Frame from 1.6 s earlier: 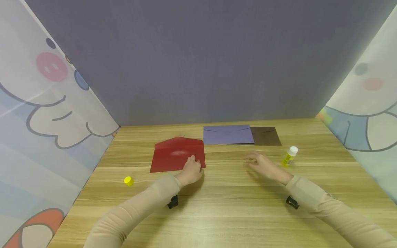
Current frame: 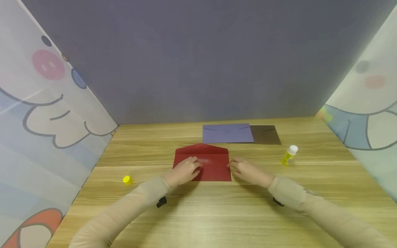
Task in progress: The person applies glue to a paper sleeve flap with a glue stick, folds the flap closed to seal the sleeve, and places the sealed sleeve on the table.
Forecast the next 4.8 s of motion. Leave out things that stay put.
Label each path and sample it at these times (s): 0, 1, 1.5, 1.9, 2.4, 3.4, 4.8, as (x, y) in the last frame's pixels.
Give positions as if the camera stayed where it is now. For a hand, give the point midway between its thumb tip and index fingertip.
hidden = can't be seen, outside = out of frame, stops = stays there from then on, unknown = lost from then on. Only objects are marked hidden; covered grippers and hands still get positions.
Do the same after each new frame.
red paper envelope: (202, 164) (202, 164) (211, 165) (219, 167) (224, 170) (226, 172) (227, 173)
left hand: (200, 172) (183, 172) (193, 175) (203, 176) (208, 181) stops
right hand: (230, 171) (222, 176) (233, 177) (244, 178) (250, 181) (258, 178) (299, 159)

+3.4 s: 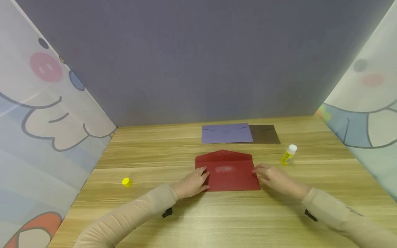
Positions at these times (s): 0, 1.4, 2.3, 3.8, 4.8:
yellow and white glue stick: (289, 154) (289, 154) (287, 154) (258, 150) (232, 155)
right hand: (258, 178) (298, 158) (291, 158) (261, 152) (231, 156)

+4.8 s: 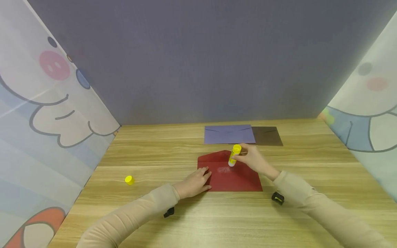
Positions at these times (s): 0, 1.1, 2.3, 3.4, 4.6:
yellow and white glue stick: (234, 156) (220, 161) (236, 160) (219, 160) (235, 160)
right hand: (233, 156) (217, 163) (234, 162) (216, 162) (233, 162)

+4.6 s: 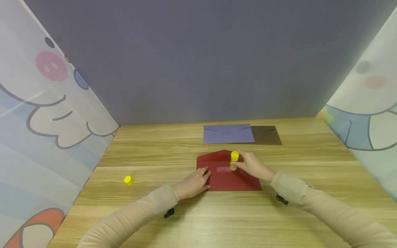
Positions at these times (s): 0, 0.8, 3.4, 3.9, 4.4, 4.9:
yellow and white glue stick: (234, 160) (242, 165) (289, 151) (293, 151) stops
right hand: (232, 161) (246, 168) (294, 150) (298, 151) (298, 152) (303, 150)

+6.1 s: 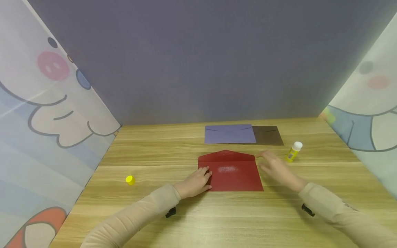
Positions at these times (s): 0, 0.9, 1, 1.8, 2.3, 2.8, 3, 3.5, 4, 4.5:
left hand: (211, 183) (211, 182) (211, 182) (213, 172) (211, 172) (211, 175) (211, 177) stops
right hand: (260, 163) (250, 178) (250, 179) (247, 170) (247, 169) (246, 174) (247, 175) (248, 178) (245, 176) (225, 178)

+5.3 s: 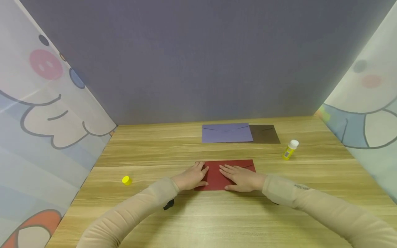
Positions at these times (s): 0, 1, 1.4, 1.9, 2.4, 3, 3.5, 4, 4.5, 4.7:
right hand: (223, 183) (238, 178) (223, 179) (217, 184) (221, 185) (234, 183) (241, 181) (247, 171) (256, 167) (261, 168)

